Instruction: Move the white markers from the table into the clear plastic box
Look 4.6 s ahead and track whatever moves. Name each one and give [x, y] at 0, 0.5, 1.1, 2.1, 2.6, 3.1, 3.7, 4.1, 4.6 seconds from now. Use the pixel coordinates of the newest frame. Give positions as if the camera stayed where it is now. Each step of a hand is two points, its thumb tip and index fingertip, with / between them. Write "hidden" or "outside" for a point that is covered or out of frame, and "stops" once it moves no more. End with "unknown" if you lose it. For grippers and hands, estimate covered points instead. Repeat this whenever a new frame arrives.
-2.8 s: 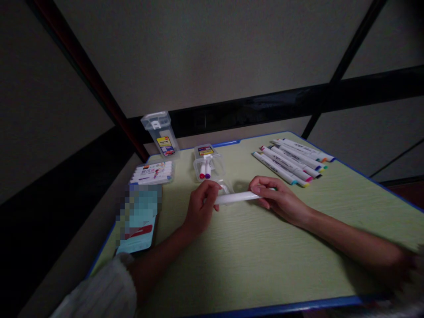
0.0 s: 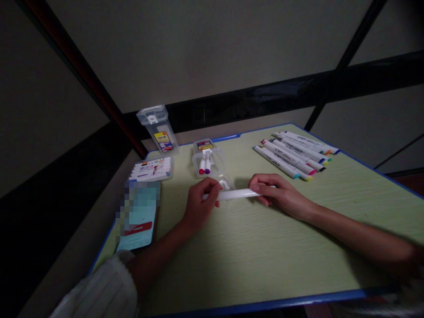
left hand: [220, 186]/[221, 194] [220, 186]/[221, 195] [220, 187]/[221, 194] [221, 187]/[221, 195] [221, 186]/[219, 194] [221, 187]/[221, 194] [222, 186]/[220, 188] [225, 188]/[220, 184] [227, 189]/[222, 185]
right hand: [248, 186]/[256, 197] [248, 188]/[256, 198] [248, 188]/[256, 197] [249, 188]/[255, 198] [248, 187]/[256, 197] [248, 187]/[256, 198] [251, 180]/[259, 195] [252, 179]/[260, 187] [255, 175]/[264, 188]

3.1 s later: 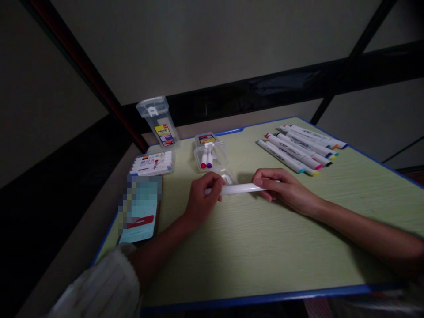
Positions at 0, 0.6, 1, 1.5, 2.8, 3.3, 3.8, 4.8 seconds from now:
white marker with green ends: [242, 188] [243, 187] [243, 184] [244, 182] [249, 188] [246, 180] stops
left hand: [223, 181]/[224, 188] [225, 180]/[222, 181] [228, 182]/[223, 178] [229, 183]/[225, 179] [228, 183]/[228, 192] [221, 173]/[228, 184] [219, 173]/[228, 186] [225, 179]/[227, 188]
right hand: [252, 180]/[260, 192] [255, 173]/[262, 189] [256, 172]/[264, 181] [259, 168]/[268, 181] [254, 181]/[265, 197] [269, 155]/[263, 176] [271, 154]/[264, 178] [265, 159]/[261, 177]

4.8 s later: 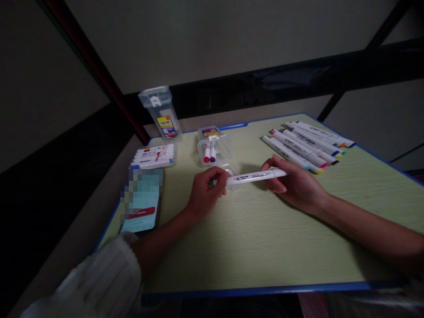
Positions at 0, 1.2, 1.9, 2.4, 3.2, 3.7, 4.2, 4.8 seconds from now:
left hand: [228, 173]/[230, 183] [230, 175]/[228, 178] [230, 177]/[228, 173] [228, 173]/[229, 174] [223, 169]/[229, 180] [222, 168]/[227, 182] [223, 170]/[228, 179] [224, 171]/[224, 178]
right hand: [270, 155]/[265, 173] [270, 155]/[265, 172] [268, 156]/[266, 171] [263, 164]/[271, 176] [262, 169]/[266, 176] [262, 177]/[265, 175] stops

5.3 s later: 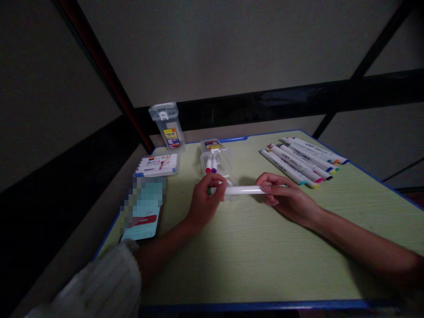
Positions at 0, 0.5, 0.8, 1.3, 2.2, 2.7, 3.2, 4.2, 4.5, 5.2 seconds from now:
white marker with green ends: [248, 190] [245, 189] [241, 188] [242, 183] [223, 178] [217, 177] [211, 176] [219, 168] [219, 166] [218, 161]
left hand: [225, 183]/[224, 184] [224, 182]/[221, 178] [222, 181]/[213, 175] [220, 178]/[214, 178] [210, 182]/[211, 184] [205, 182]/[207, 183] [200, 179]/[200, 182] [225, 181]/[223, 171] [225, 182]/[225, 173] [217, 180]/[219, 167]
right hand: [260, 187]/[261, 191] [255, 192]/[255, 191] [251, 195]/[253, 194] [257, 184]/[259, 184] [268, 175]/[265, 173] [267, 176]/[265, 174] [267, 177]/[265, 173] [264, 178]/[262, 175] [262, 179]/[261, 177] [261, 181]/[259, 179]

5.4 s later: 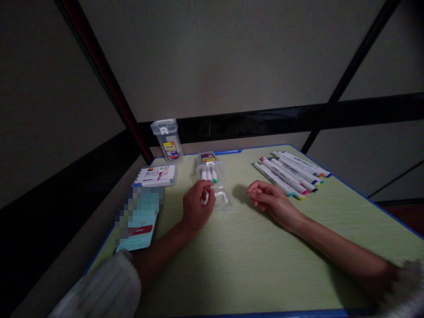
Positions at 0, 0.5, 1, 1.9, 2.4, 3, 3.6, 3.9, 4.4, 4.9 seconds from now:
white marker with light blue ends: [271, 178] [271, 178] [265, 181] [253, 171] [244, 190] [237, 199] [235, 198] [233, 198] [236, 198] [232, 197]
left hand: [211, 191]/[214, 186] [215, 198]/[220, 197] [217, 198]/[221, 199] [211, 193]/[207, 190] [206, 190]/[213, 194] [208, 191]/[220, 201] [208, 189]/[219, 202] [207, 190]/[219, 201] stops
right hand: [249, 195]/[251, 195] [276, 178]/[279, 179] [265, 185]/[273, 186] [265, 173]/[269, 182] [258, 182]/[263, 199] [269, 177]/[256, 200] [257, 182]/[252, 198] [254, 185]/[252, 198] [261, 180]/[270, 206] [255, 182]/[262, 205]

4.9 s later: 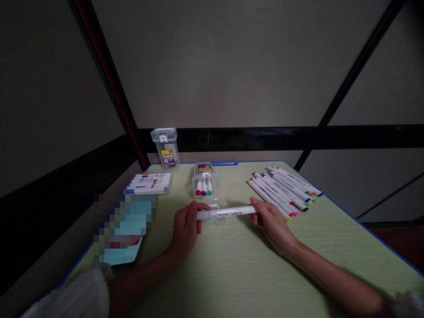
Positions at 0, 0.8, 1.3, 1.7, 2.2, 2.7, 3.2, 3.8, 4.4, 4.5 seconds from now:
white marker with light blue ends: [227, 212] [224, 209] [224, 207] [224, 208] [227, 209] [231, 211] [232, 212] [232, 203] [234, 208] [236, 210]
left hand: [200, 200]/[211, 211] [197, 198]/[208, 210] [196, 197]/[208, 206] [196, 196]/[208, 209] [202, 202]/[212, 209] [208, 208]/[215, 202] [213, 214]/[213, 205] [205, 201]/[204, 205] [213, 211]/[214, 210] [216, 216]/[218, 213]
right hand: [250, 197]/[256, 221] [248, 202]/[251, 212] [247, 203]/[248, 209] [246, 204]/[247, 204] [249, 200]/[253, 210] [249, 199]/[253, 211] [252, 197]/[253, 210] [265, 189]/[255, 207] [264, 189]/[251, 203] [263, 188]/[252, 203]

